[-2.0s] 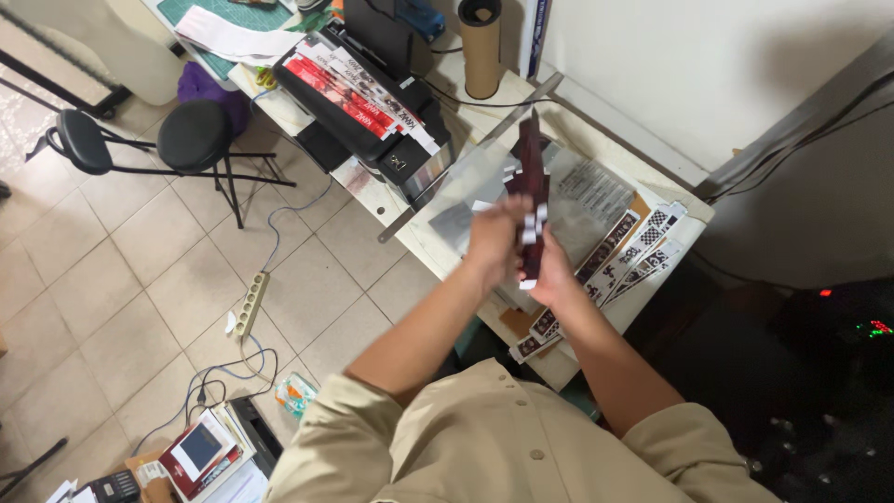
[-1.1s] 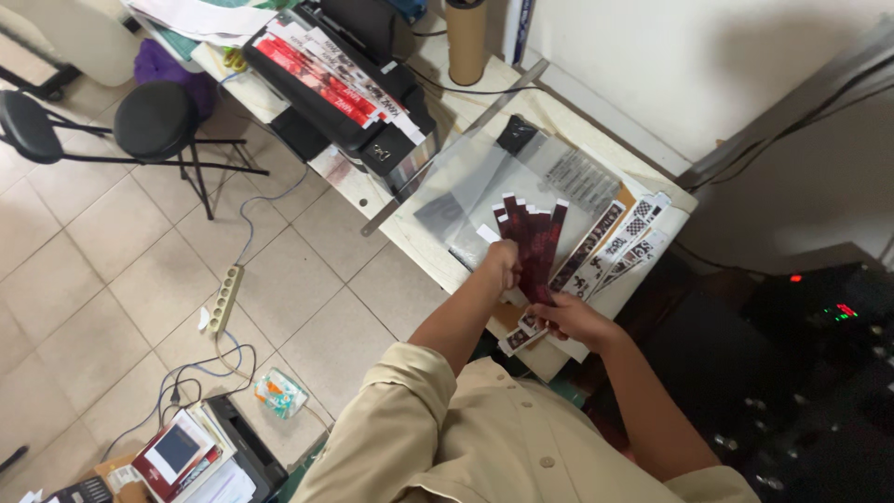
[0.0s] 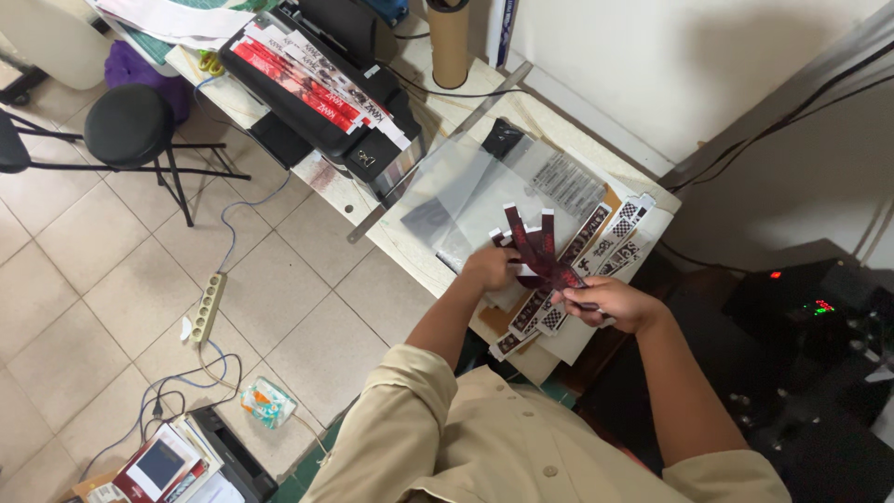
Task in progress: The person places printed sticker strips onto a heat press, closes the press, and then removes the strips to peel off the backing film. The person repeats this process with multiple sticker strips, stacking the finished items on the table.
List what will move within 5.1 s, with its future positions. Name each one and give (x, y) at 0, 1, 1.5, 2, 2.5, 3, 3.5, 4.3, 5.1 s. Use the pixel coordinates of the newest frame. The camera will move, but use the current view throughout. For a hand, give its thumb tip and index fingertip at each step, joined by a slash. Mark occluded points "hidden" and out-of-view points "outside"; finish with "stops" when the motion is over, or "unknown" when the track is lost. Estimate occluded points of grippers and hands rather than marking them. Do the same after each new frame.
bunch of dark red printed strips: (549, 270) (443, 217) (332, 137) (338, 130) (334, 128) (328, 123) (318, 107) (318, 107) hidden
black heat press lid with lever handle: (768, 398) (768, 398) (768, 398) (768, 398) (768, 398) (768, 398) (768, 398) (768, 398) (802, 473)
left hand: (520, 271)/(522, 255) (380, 168)/(417, 168) (260, 66)/(270, 71) (284, 71)/(283, 78) (270, 70)/(267, 68) (271, 69)/(256, 55) (334, 164)/(333, 167) (633, 478)/(630, 465) outside
right hand: (568, 293)/(556, 303) (443, 229)/(436, 242) (354, 159)/(354, 163) (374, 151)/(381, 157) (367, 153)/(378, 148) (364, 145)/(374, 136) (449, 247)/(463, 242) outside outside/(691, 495)

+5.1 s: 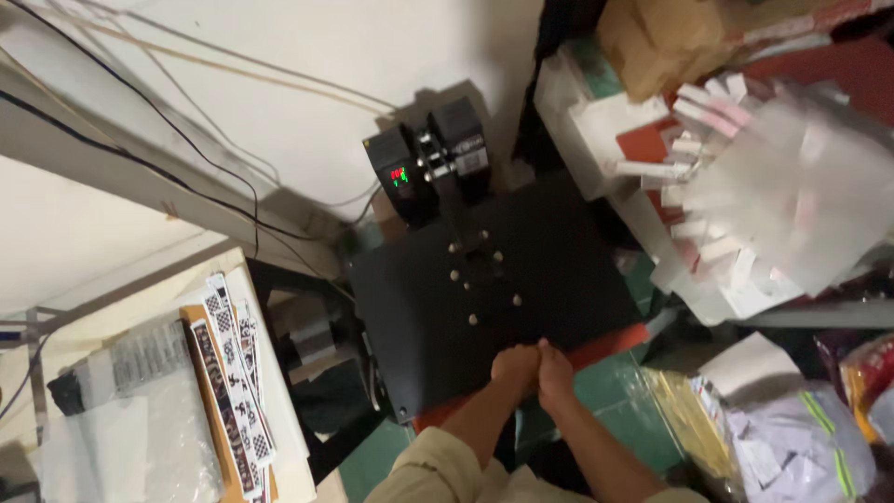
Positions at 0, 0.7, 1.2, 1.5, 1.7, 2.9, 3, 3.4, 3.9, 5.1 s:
black heat press lid with lever handle: (496, 293) (491, 280) (492, 259) (492, 242) (492, 253) (486, 272) stops
heat press sliding tray with red pad: (587, 355) (587, 355) (587, 355) (587, 355) (587, 355) (510, 340) (514, 349) (527, 373) stops
dark strip with red lettering: hidden hidden hidden hidden hidden outside outside outside (476, 496) outside
left hand: (534, 372)/(530, 368) (540, 336)/(534, 330) unknown
right hand: (545, 340)/(537, 346) (561, 318)/(539, 319) (654, 316)/(627, 301) (665, 371)/(649, 352) (651, 388)/(638, 365) (638, 466)/(630, 445) (637, 468)/(629, 445) (618, 474)/(612, 450) (629, 479)/(628, 454) (546, 490)/(543, 465)

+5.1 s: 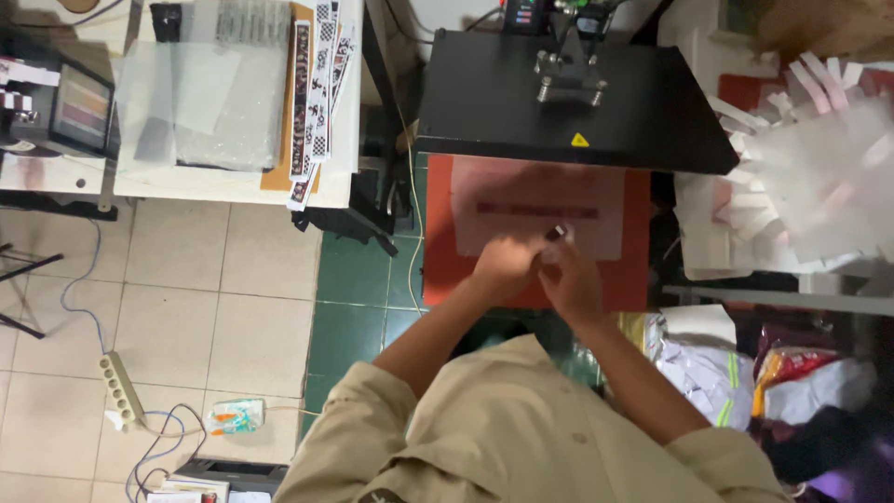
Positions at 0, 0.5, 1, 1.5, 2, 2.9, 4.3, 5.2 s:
dark strip with red lettering: (553, 236) (493, 301) (619, 279) (697, 265) (634, 262) (529, 270) (408, 195) (309, 163)
white transfer paper strip: (557, 238) (552, 234) (783, 257) outside hidden hidden hidden hidden
left hand: (536, 261)/(538, 249) (558, 201)/(548, 182) (610, 275)/(609, 227) (580, 296)/(564, 267) (544, 318)/(523, 296) (462, 297)/(453, 303) (439, 245)/(389, 192) (324, 265)/(324, 259)
right hand: (539, 268)/(548, 247) (576, 220)/(593, 195) (696, 224)/(702, 208) outside (886, 203)/outside (631, 289)/(627, 275) (467, 103)/(459, 108) (351, 86)/(354, 79)

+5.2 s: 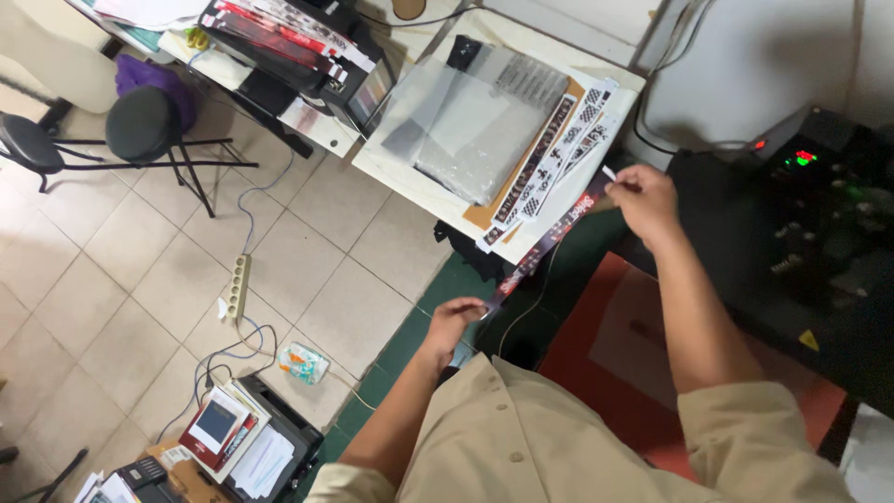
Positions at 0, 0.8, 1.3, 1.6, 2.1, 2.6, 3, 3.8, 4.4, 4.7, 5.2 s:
dark strip with red lettering: (550, 240) (536, 161) (538, 165) (539, 165) (528, 165) (539, 62) (509, 122) (512, 112) stops
left hand: (482, 309)/(484, 303) (508, 240)/(514, 231) (495, 220)/(491, 224) (493, 213)/(490, 219) (518, 139)/(522, 137) (515, 76)/(515, 78) (459, 185)/(455, 193) (493, 209)/(489, 205) (507, 249)/(512, 235) (472, 188)/(473, 182) (503, 237)/(499, 218)
right hand: (606, 182)/(612, 177) (594, 203)/(560, 201) (599, 270)/(591, 265) (595, 274)/(586, 270) (566, 249)/(557, 247) (589, 278)/(579, 275) (551, 265)/(535, 264) (507, 250)/(525, 231) (503, 304)/(518, 296) (527, 336)/(541, 334) (544, 345)/(557, 341)

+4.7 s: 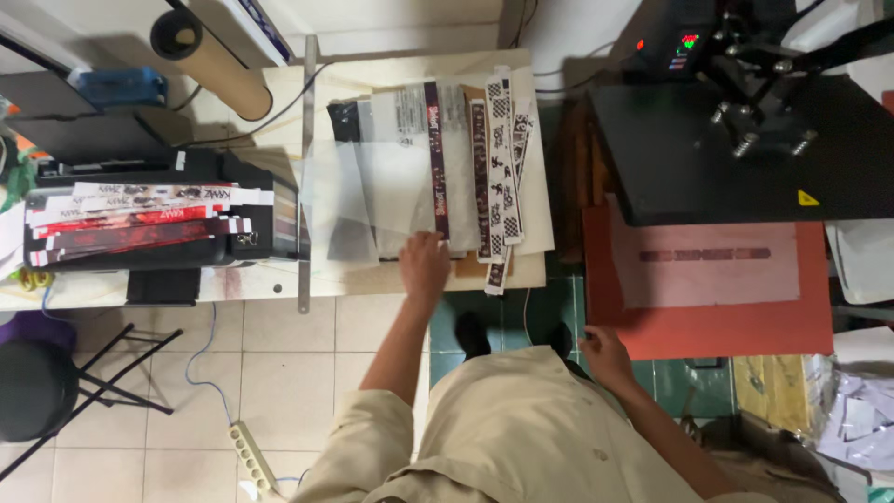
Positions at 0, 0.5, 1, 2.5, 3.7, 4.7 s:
white-backed strip with dark print: (481, 177) (481, 177) (507, 173) (576, 172) outside (853, 236)
left hand: (445, 244)/(442, 238) (504, 270)/(487, 255) (521, 230)/(500, 217) (514, 157)/(507, 143) (665, 296)/(654, 288) (672, 300)/(647, 269)
right hand: (576, 336)/(583, 323) (594, 333)/(598, 319) (634, 345)/(634, 329) (642, 343)/(637, 331) (813, 297)/(814, 295) (732, 296)/(744, 264)

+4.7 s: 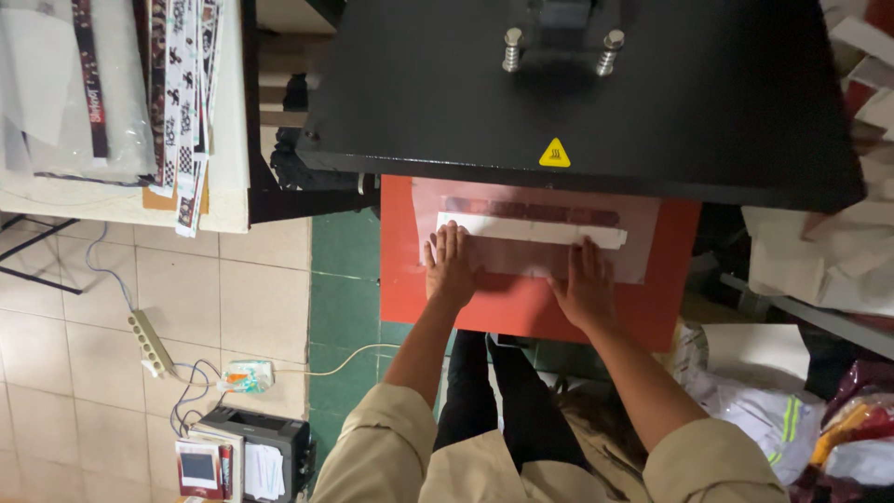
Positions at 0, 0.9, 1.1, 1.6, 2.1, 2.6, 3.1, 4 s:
black heat press lid with lever handle: (566, 77) (566, 77) (566, 77) (566, 77) (566, 77) (566, 77) (574, 75) (538, 119)
heat press sliding tray with red pad: (531, 245) (531, 245) (531, 245) (530, 243) (531, 213) (559, 243) stops
left hand: (484, 262)/(460, 219) (485, 266)/(464, 220) (486, 286)/(479, 275) (516, 321)/(521, 319) (513, 280)/(524, 281) (588, 242)/(582, 230) outside (555, 232)/(547, 224)
right hand: (541, 270)/(572, 229) (562, 260)/(585, 230) (543, 297)/(543, 282) (540, 369)/(524, 358) (539, 364)/(537, 352) (542, 352)/(546, 338) (522, 303)/(528, 281) (496, 198)/(513, 203)

